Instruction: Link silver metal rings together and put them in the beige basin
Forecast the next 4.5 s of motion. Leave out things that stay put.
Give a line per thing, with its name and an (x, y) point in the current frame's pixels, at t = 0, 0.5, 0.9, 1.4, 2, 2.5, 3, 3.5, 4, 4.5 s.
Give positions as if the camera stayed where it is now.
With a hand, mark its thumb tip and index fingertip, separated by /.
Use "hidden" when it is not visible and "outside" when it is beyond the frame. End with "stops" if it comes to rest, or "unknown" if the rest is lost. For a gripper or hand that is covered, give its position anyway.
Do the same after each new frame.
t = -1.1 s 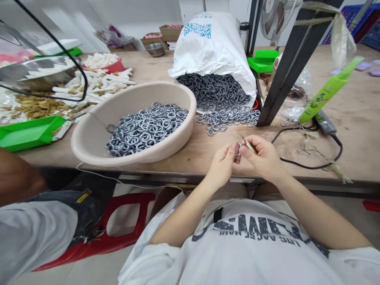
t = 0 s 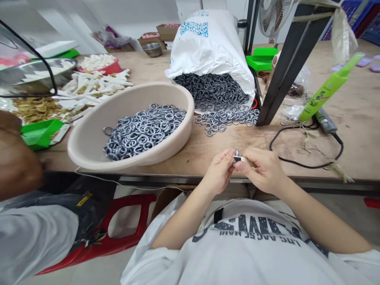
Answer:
small knife with pale handle: (240, 159) (248, 133) (247, 125) (255, 144) (251, 151) (244, 161) (237, 122) (234, 117) (252, 131) (258, 145)
bunch of silver rings: (235, 157) (233, 166) hidden hidden hidden hidden hidden hidden hidden hidden
bunch of silver rings: hidden hidden hidden (242, 150) (246, 162) (240, 157) (230, 158) (216, 150) (231, 143) (241, 156)
left hand: (236, 149)/(235, 161) (230, 156)/(230, 175) (158, 122)/(153, 121) (243, 150)/(242, 155) (248, 156)/(246, 168) (241, 152)/(239, 163) (230, 155)/(235, 163) (217, 145)/(221, 145) (236, 140)/(237, 143) (241, 146)/(241, 163)
right hand: (237, 165)/(251, 172) (245, 134)/(252, 144) (249, 129)/(251, 127) (244, 147)/(244, 152) (244, 158)/(243, 159) (242, 165)/(251, 173) (230, 124)/(236, 124) (232, 120)/(233, 123) (239, 131)/(240, 134) (246, 148)/(247, 151)

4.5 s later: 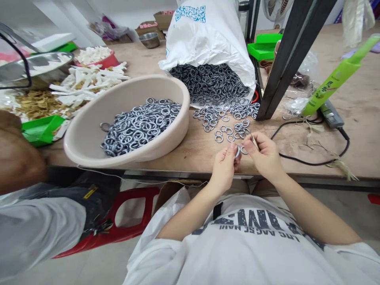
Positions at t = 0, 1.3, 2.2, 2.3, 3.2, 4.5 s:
small knife with pale handle: (255, 142) (248, 148) (233, 161) (233, 162) (233, 136) (240, 138)
bunch of silver rings: (237, 153) (219, 153) (227, 158) (228, 158) (212, 154) (228, 165)
left hand: (236, 143)/(237, 160) (219, 144)/(223, 143) (226, 144)/(228, 161) (228, 145)/(228, 162) (211, 142)/(216, 143) (226, 153)/(226, 167)
right hand: (241, 145)/(243, 148) (243, 151)/(245, 145) (230, 165)/(240, 170) (228, 167)/(239, 171) (232, 139)/(234, 137) (233, 141)/(238, 147)

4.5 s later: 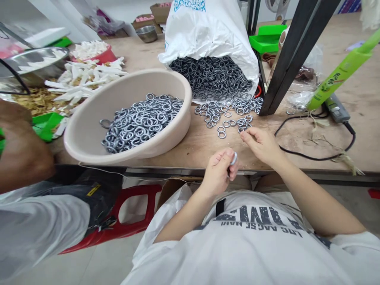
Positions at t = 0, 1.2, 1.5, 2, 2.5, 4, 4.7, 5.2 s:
small knife with pale handle: (244, 133) (252, 140) (241, 154) (240, 155) (224, 128) (235, 153) (225, 120) (244, 135)
bunch of silver rings: (233, 160) (236, 159) (235, 158) (234, 157) (209, 156) (229, 158) (208, 155) (234, 154)
left hand: (232, 147)/(231, 162) (240, 145)/(238, 159) (238, 143)/(237, 158) (236, 142)/(235, 157) (213, 143)/(217, 150) (230, 140)/(230, 156) (209, 142)/(216, 139) (232, 138)/(235, 149)
right hand: (238, 136)/(242, 142) (243, 145)/(242, 148) (240, 159)/(248, 166) (236, 159)/(247, 166) (221, 131)/(226, 130) (231, 158)/(243, 163) (223, 126)/(223, 120) (231, 140)/(235, 144)

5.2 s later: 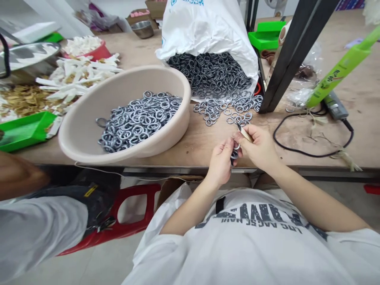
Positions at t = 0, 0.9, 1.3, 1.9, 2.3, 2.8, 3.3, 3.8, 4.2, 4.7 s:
small knife with pale handle: (245, 133) (242, 144) (229, 118) (248, 132) (252, 135) (246, 151) (243, 112) (242, 110) (253, 130) (252, 153)
bunch of silver rings: (235, 152) (235, 159) (210, 157) (234, 154) (237, 157) (234, 159) (111, 89) hidden hidden hidden
bunch of silver rings: hidden hidden hidden hidden hidden hidden hidden hidden (240, 133) (238, 148)
left hand: (233, 136)/(236, 147) (235, 145)/(236, 160) (209, 143)/(212, 149) (235, 142)/(236, 146) (241, 145)/(240, 156) (240, 145)/(237, 155) (173, 106)/(183, 124) (180, 114)/(179, 110) (207, 128)/(208, 123) (235, 141)/(238, 155)
right hand: (232, 138)/(236, 142) (239, 144)/(247, 156) (226, 121)/(230, 116) (235, 136)/(239, 137) (240, 137)/(243, 145) (240, 156)/(252, 163) (235, 117)/(243, 116) (231, 115)/(235, 115) (241, 129)/(245, 131) (239, 151)/(242, 152)

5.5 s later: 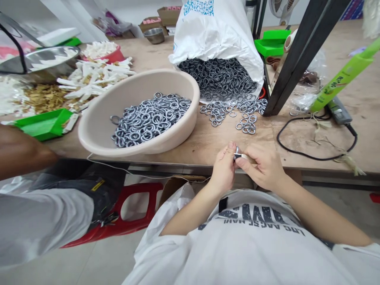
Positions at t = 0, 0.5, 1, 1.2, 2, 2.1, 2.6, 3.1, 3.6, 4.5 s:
small knife with pale handle: (240, 156) (250, 124) (239, 125) (239, 137) (249, 140) (241, 148) (241, 153) (244, 142) (244, 125) (267, 134)
bunch of silver rings: (236, 151) (233, 158) (221, 147) (231, 145) (234, 149) (233, 148) (237, 150) (240, 155) (224, 150) (249, 142)
left hand: (234, 140)/(235, 156) (231, 147)/(233, 163) (219, 137)/(225, 141) (231, 139)/(235, 138) (232, 139)/(233, 159) (231, 138)/(231, 157) (237, 140)/(235, 158) (239, 148)/(237, 167) (227, 140)/(230, 139) (248, 134)/(250, 144)
right hand: (238, 161)/(247, 166) (245, 125)/(250, 135) (232, 129)/(235, 136) (230, 140)/(236, 151) (239, 141)/(241, 148) (236, 152)/(246, 156) (237, 157)/(250, 163) (245, 140)/(255, 153) (243, 127)/(243, 125) (255, 135)/(250, 132)

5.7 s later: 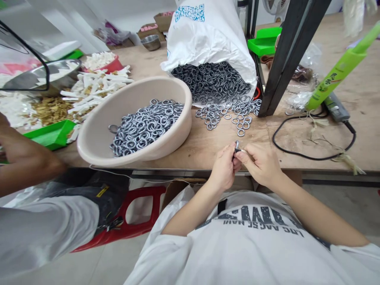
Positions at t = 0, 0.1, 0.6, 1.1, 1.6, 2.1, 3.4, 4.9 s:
small knife with pale handle: (242, 150) (255, 129) (246, 133) (243, 146) (238, 155) (238, 125) (241, 156) (243, 146)
bunch of silver rings: (236, 149) (243, 158) (219, 157) (234, 159) (234, 157) (226, 155) (236, 155) (233, 155)
silver ring: (241, 132) (241, 132) (236, 142) hidden hidden hidden hidden hidden
left hand: (240, 144)/(237, 158) (240, 148)/(238, 162) (222, 144)/(228, 145) (236, 144)/(235, 156) (233, 143)/(234, 157) (227, 143)/(231, 145) (236, 143)/(235, 155) (231, 145)/(235, 154)
right hand: (242, 148)/(252, 158) (252, 132)/(257, 145) (237, 136)/(239, 142) (234, 151)/(235, 145) (236, 161)/(247, 166) (237, 128)/(241, 124) (240, 162)/(245, 167) (231, 152)/(235, 143)

